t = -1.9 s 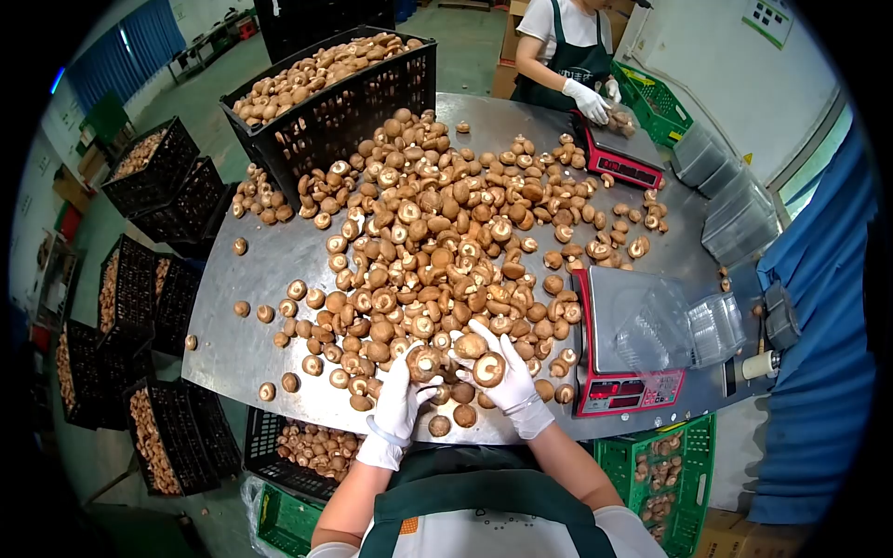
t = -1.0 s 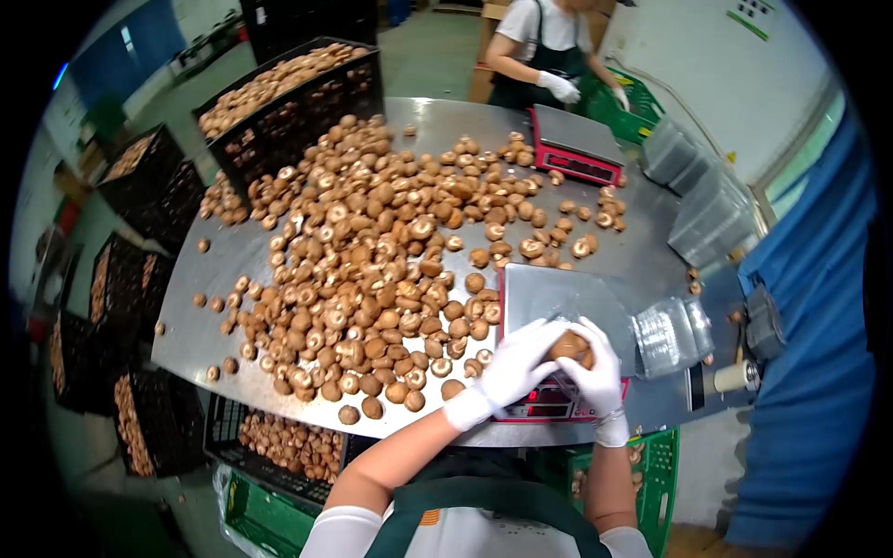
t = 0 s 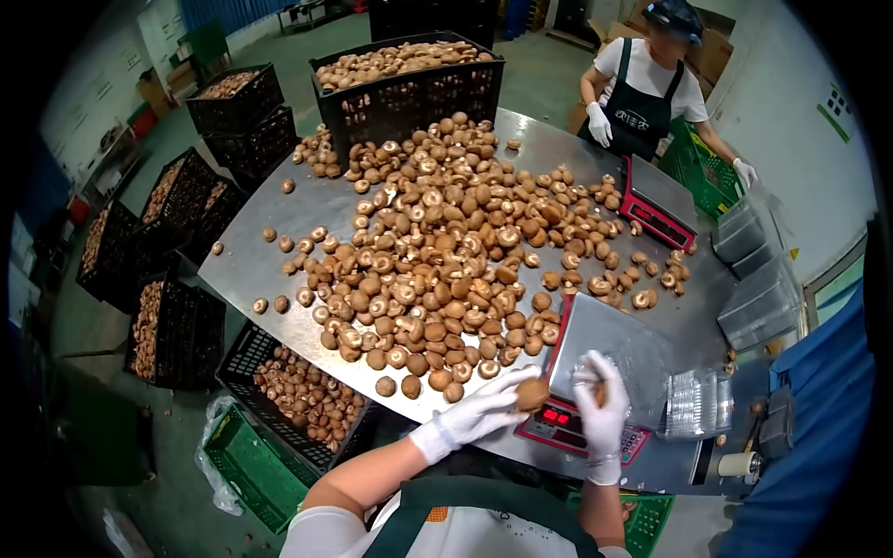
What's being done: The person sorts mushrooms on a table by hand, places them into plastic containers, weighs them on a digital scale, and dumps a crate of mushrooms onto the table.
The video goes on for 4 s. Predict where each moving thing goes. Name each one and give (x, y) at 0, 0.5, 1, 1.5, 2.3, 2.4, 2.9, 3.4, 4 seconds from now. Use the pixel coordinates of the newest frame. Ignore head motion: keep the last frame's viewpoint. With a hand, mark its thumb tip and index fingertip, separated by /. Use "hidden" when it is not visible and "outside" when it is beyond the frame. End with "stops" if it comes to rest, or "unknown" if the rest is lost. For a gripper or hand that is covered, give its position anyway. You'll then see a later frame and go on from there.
pair of brown mushrooms: (532, 393) (339, 388) hidden hidden hidden hidden hidden hidden hidden
brown shiitake mushroom: (600, 395) (611, 409) stops
handful of brown mushrooms: hidden hidden hidden hidden (347, 274) (329, 274) (362, 306) (409, 308) (387, 326)
left hand: (516, 394)/(534, 372) (337, 378)/(357, 378) (321, 319)/(315, 300) (375, 299)/(385, 278) (336, 260)/(352, 247) (321, 261)/(335, 248) (357, 283)/(378, 281) (400, 292)/(421, 292) (375, 300)/(401, 310)
right hand: (575, 388)/(590, 357) (358, 404)/(356, 370) (380, 387)/(382, 368) (440, 283)/(459, 258) (417, 258)/(425, 249) (379, 275)/(387, 266) (503, 272)/(514, 267) (470, 290)/(483, 281) (467, 288)/(483, 271)

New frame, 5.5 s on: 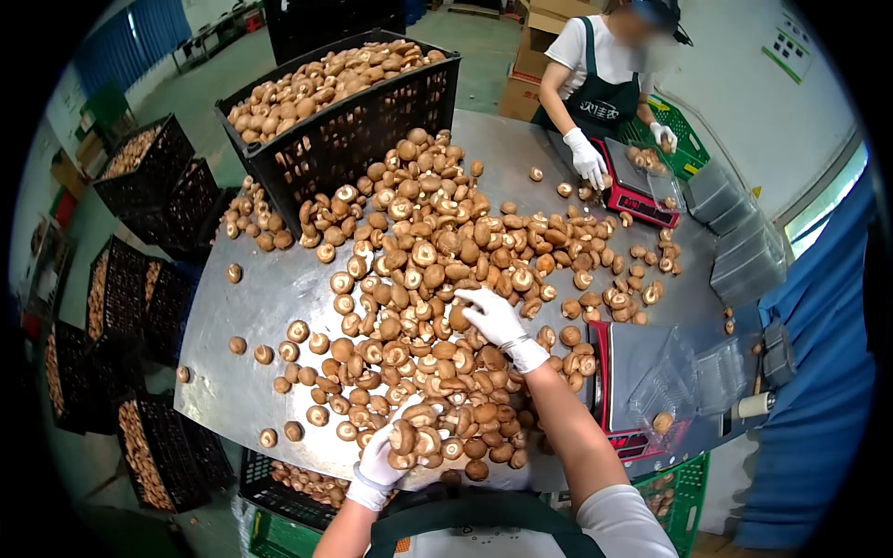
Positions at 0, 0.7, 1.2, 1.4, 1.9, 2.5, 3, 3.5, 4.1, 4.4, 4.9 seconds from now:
clear plastic clamshell container: (663, 393) (663, 393) (663, 393) (663, 393) (663, 393) (665, 374) stops
handful of brown mushrooms: (414, 435) (407, 426) (403, 408) (427, 414) (599, 414) (663, 386) stops
few brown mushrooms: hidden hidden (448, 312) (454, 365) (655, 409) (672, 402) stops
left hand: (413, 451)/(407, 426) (411, 450)/(394, 413) (403, 420)/(394, 391) (418, 426)/(422, 400) (626, 391)/(635, 392) (639, 439)/(646, 419) (439, 449)/(425, 435) (436, 436)/(421, 407) (363, 495)/(359, 466) (365, 398)/(346, 375) (425, 366)/(401, 347)
right hand: (464, 313)/(457, 294) (435, 272)/(440, 266) (454, 296)/(436, 293) (472, 358)/(447, 353) (672, 407)/(664, 398) (697, 385)/(705, 369) (527, 404)/(525, 384) (523, 397)/(503, 395) (457, 456)/(444, 443) (441, 403)/(432, 381) (466, 374)/(457, 350)

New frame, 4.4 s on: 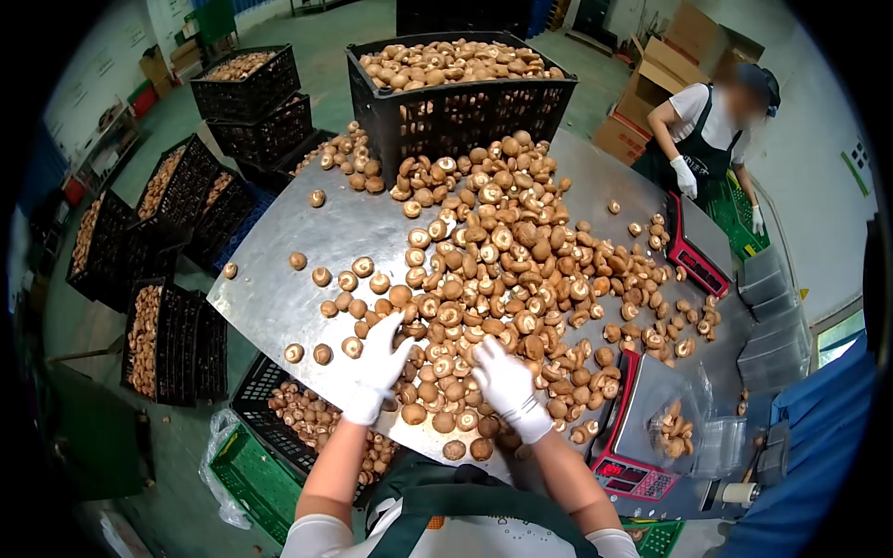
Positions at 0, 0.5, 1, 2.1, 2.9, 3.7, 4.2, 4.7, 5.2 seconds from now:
left hand: (410, 342)/(401, 314) (472, 335)/(457, 310) (428, 313)/(413, 304) (248, 370)/(222, 360) (369, 304)/(361, 291) (394, 305)/(389, 284) (397, 308)/(391, 290) (404, 313)/(394, 291) (407, 314)/(394, 294)
right hand: (477, 370)/(476, 347) (507, 353)/(507, 327) (506, 354)/(506, 328) (535, 360)/(548, 333) (619, 352)/(632, 340) (616, 354)/(636, 347) (620, 354)/(637, 347) (610, 351)/(633, 346) (608, 351)/(632, 346)

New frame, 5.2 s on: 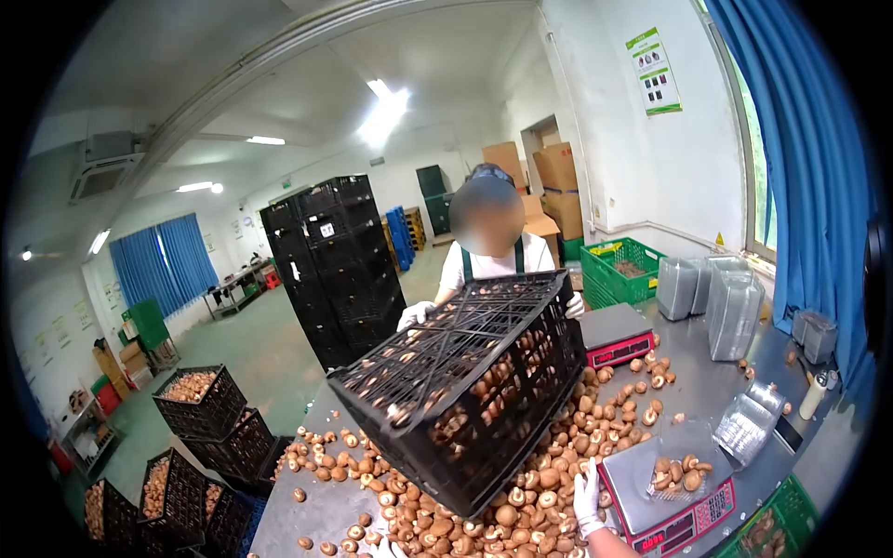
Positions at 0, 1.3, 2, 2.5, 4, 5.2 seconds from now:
large brown mushroom: hidden hidden hidden (410, 520) (668, 462) (679, 475)
left hand: (394, 547)/(380, 538) (390, 546)/(376, 536) (457, 507)/(446, 485) (390, 519)/(400, 510) (686, 487)/(686, 467) (637, 468)/(633, 447)
right hand: (575, 479)/(592, 460) (568, 482)/(573, 465) (512, 525)/(497, 509) (508, 525)/(502, 514) (691, 481)/(691, 455) outside/(646, 556)

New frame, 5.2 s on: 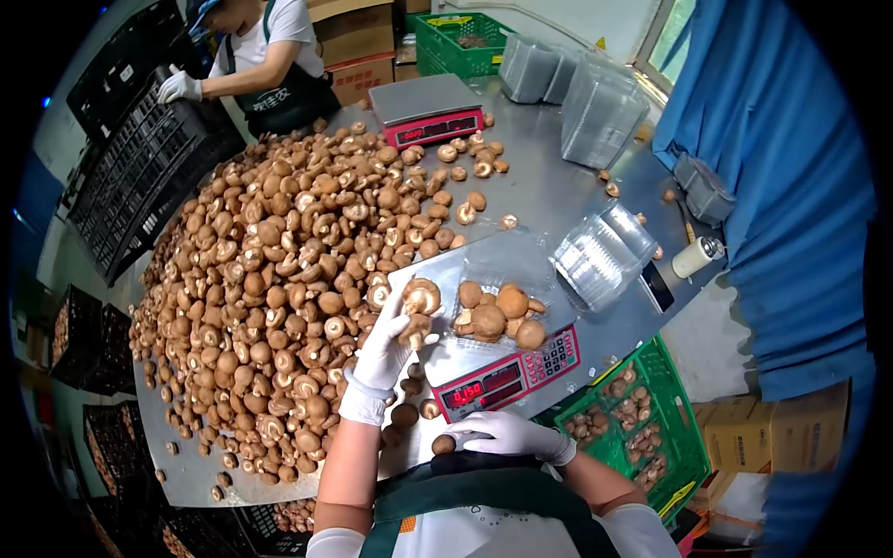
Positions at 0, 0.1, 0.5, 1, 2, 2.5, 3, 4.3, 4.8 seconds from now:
clear plastic clamshell container: (501, 297) (501, 297) (501, 297) (495, 300) (498, 325) (574, 337) (616, 458) hidden hidden
clear plastic clamshell container: hidden hidden hidden hidden hidden hidden (634, 264) (504, 305) (497, 290)
pair of brown mushrooms: (417, 310) (439, 291) (409, 346) hidden hidden hidden hidden hidden hidden
brown shiitake mushroom: hidden hidden hidden hidden hidden hidden (519, 381) hidden (466, 312)
left hand: (404, 320)/(407, 276) (441, 312)/(431, 267) (396, 316)/(412, 319) (429, 334)/(432, 323) (447, 350)/(448, 342) (527, 385)/(527, 366) (530, 342)/(554, 351) (478, 346)/(464, 313) (321, 444)/(301, 426)
right hand: (468, 447)/(450, 429) (474, 444)/(456, 425) (547, 396)/(526, 387) (474, 300)/(475, 276) (553, 353)/(550, 359) (643, 354)/(640, 350) (657, 434)/(656, 434) (525, 357)/(522, 340) (321, 438)/(300, 413)

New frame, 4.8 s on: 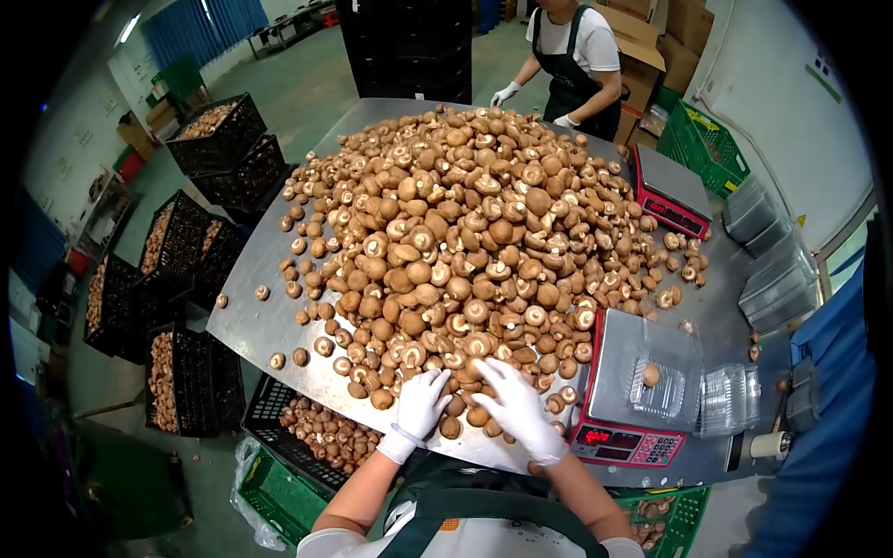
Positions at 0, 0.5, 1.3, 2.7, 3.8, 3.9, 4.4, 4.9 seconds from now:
handful of brown mushrooms: hidden (395, 334) (376, 289) (402, 295) (682, 380) (673, 380) (663, 385) (663, 385)
left hand: (450, 399)/(447, 373) (382, 312)/(395, 318) (375, 281)/(373, 270) (380, 276)/(395, 272) (678, 378)/(681, 353) (675, 385)/(678, 359) (449, 339)/(436, 318) (406, 339)/(393, 318)
right hand: (477, 398)/(479, 365) (462, 366)/(467, 344) (446, 305)/(458, 280) (407, 315)/(411, 282) (682, 390)/(699, 364) (675, 390)/(692, 368) (556, 355)/(559, 335) (474, 294)/(468, 293)

